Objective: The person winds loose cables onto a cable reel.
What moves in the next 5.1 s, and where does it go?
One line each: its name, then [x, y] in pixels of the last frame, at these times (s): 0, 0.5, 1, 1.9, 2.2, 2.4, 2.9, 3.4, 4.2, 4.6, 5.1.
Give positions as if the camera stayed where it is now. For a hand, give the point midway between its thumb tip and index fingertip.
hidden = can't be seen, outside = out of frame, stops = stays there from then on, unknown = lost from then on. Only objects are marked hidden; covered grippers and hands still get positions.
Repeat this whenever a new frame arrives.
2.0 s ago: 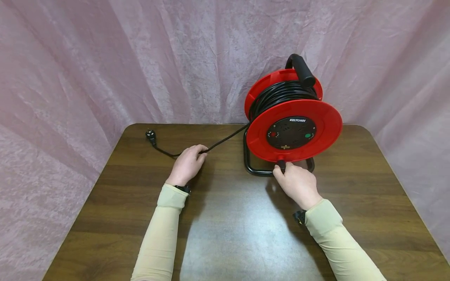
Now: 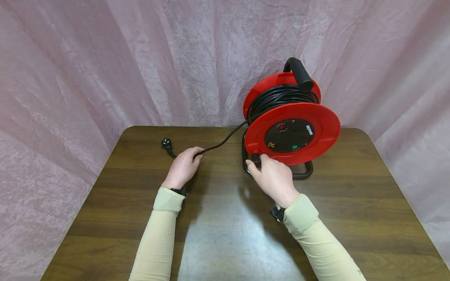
black power cable with plug: [206, 150] [208, 147] [211, 143] [214, 136] [216, 133] [217, 132] [219, 135] [221, 137] [224, 137] [223, 138] [228, 138]
left hand: [202, 153] [204, 153] [204, 154] [205, 149] [206, 144] [207, 144] [207, 146] [207, 147] [211, 146] [210, 144] [217, 143]
right hand: [253, 165] [250, 161] [250, 155] [253, 145] [256, 141] [258, 139] [263, 135] [274, 129] [292, 123] [293, 123] [304, 122]

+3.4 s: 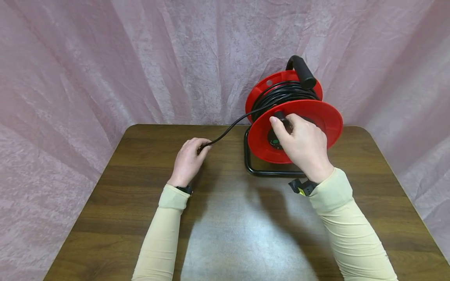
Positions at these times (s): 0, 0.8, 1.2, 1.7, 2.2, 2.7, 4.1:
black power cable with plug: [224, 135] [226, 135] [226, 136] [230, 136] [237, 135] [242, 133] [248, 120]
left hand: [209, 145] [213, 144] [213, 143] [220, 142] [231, 139] [237, 138] [245, 141]
right hand: [277, 127] [294, 121] [295, 121] [306, 121] [322, 121] [330, 127] [328, 156]

